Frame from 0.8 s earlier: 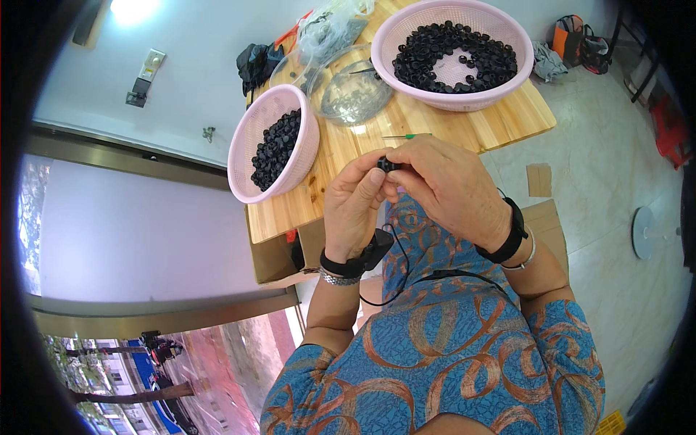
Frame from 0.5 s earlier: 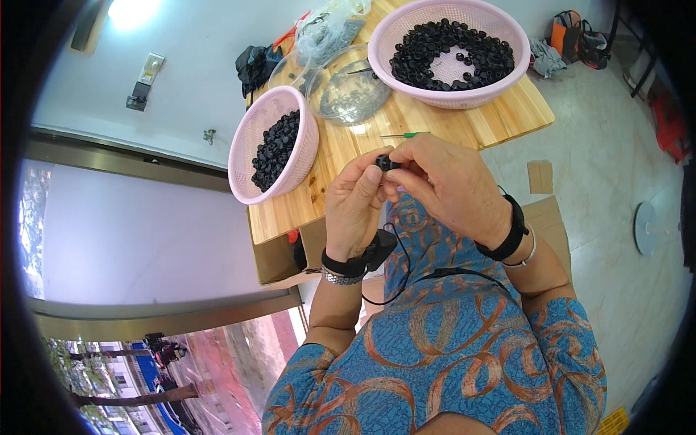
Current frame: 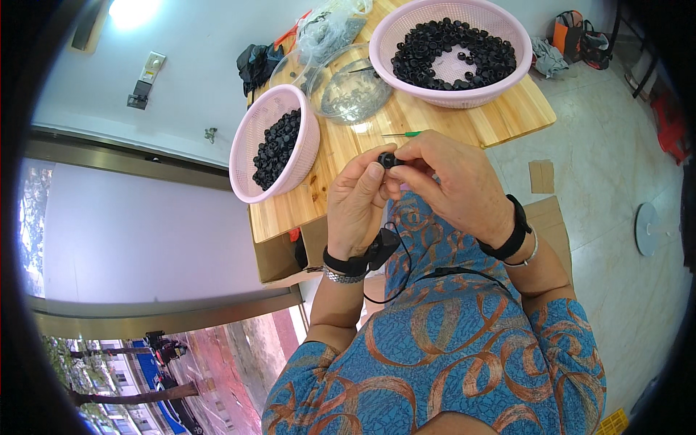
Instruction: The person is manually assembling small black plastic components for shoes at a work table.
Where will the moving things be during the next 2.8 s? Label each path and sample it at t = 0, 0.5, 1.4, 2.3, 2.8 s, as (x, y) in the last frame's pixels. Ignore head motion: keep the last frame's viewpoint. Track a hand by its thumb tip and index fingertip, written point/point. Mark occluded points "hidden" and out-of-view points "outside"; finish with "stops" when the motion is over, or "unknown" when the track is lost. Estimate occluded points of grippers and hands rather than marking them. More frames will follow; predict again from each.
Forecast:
small round black plastic component: (387, 160) (390, 160) (402, 174) (392, 178) (391, 177)
left hand: (372, 165)/(389, 146) (373, 167)/(390, 148) (390, 178)/(402, 161) (381, 177)/(410, 170) (375, 178)/(407, 168)
right hand: (405, 171)/(411, 160) (407, 173)/(411, 161) (409, 186)/(407, 163) (414, 193)/(411, 171) (402, 186)/(395, 165)

